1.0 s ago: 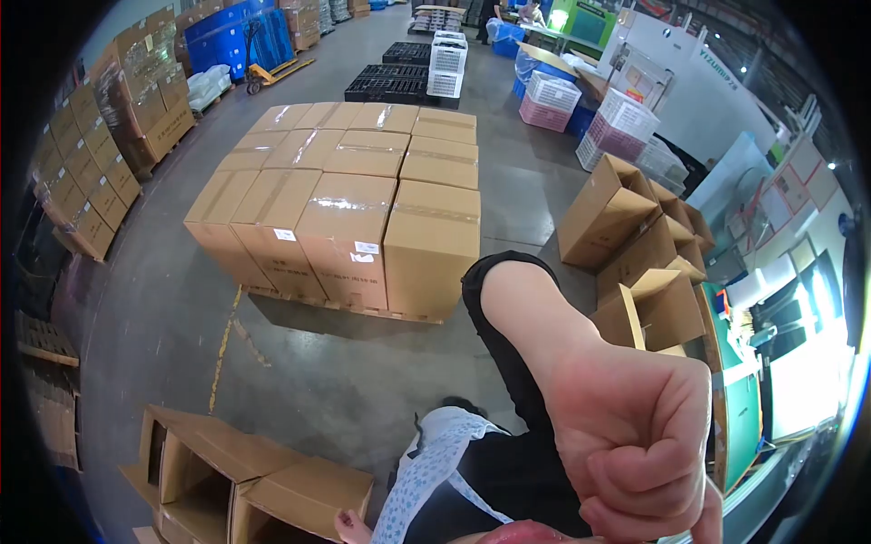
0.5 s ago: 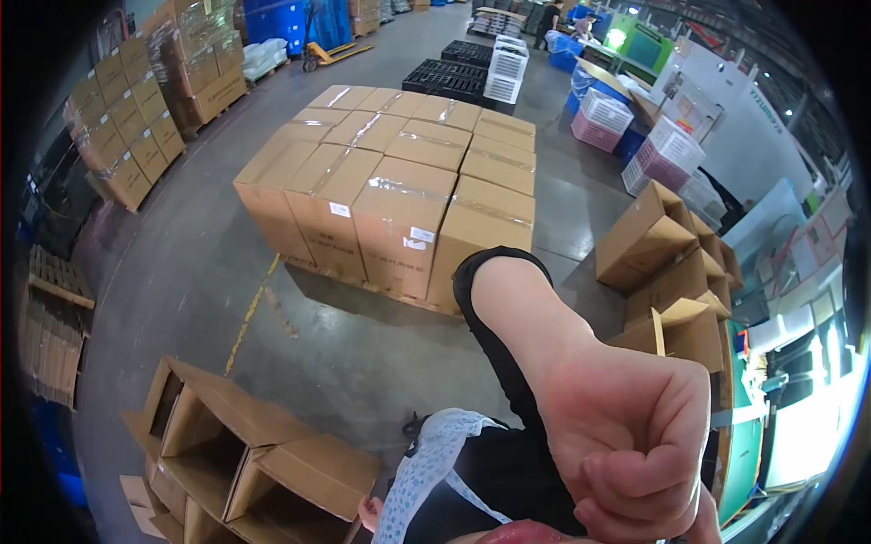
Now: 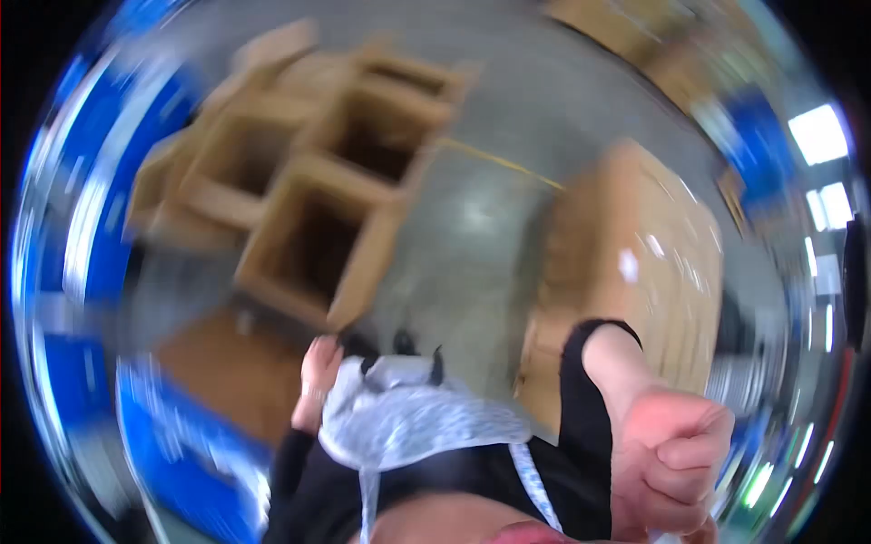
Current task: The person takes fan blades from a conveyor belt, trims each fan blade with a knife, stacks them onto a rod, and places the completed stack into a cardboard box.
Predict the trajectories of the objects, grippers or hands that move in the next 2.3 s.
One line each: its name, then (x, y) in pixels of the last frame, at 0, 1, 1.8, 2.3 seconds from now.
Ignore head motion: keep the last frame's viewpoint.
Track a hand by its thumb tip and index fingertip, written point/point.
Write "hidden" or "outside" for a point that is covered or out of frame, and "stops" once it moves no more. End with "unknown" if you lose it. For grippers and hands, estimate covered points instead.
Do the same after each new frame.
left hand: (339, 351)/(334, 343) (133, 331)/(133, 332) (77, 370)/(78, 374) (92, 446)/(96, 450)

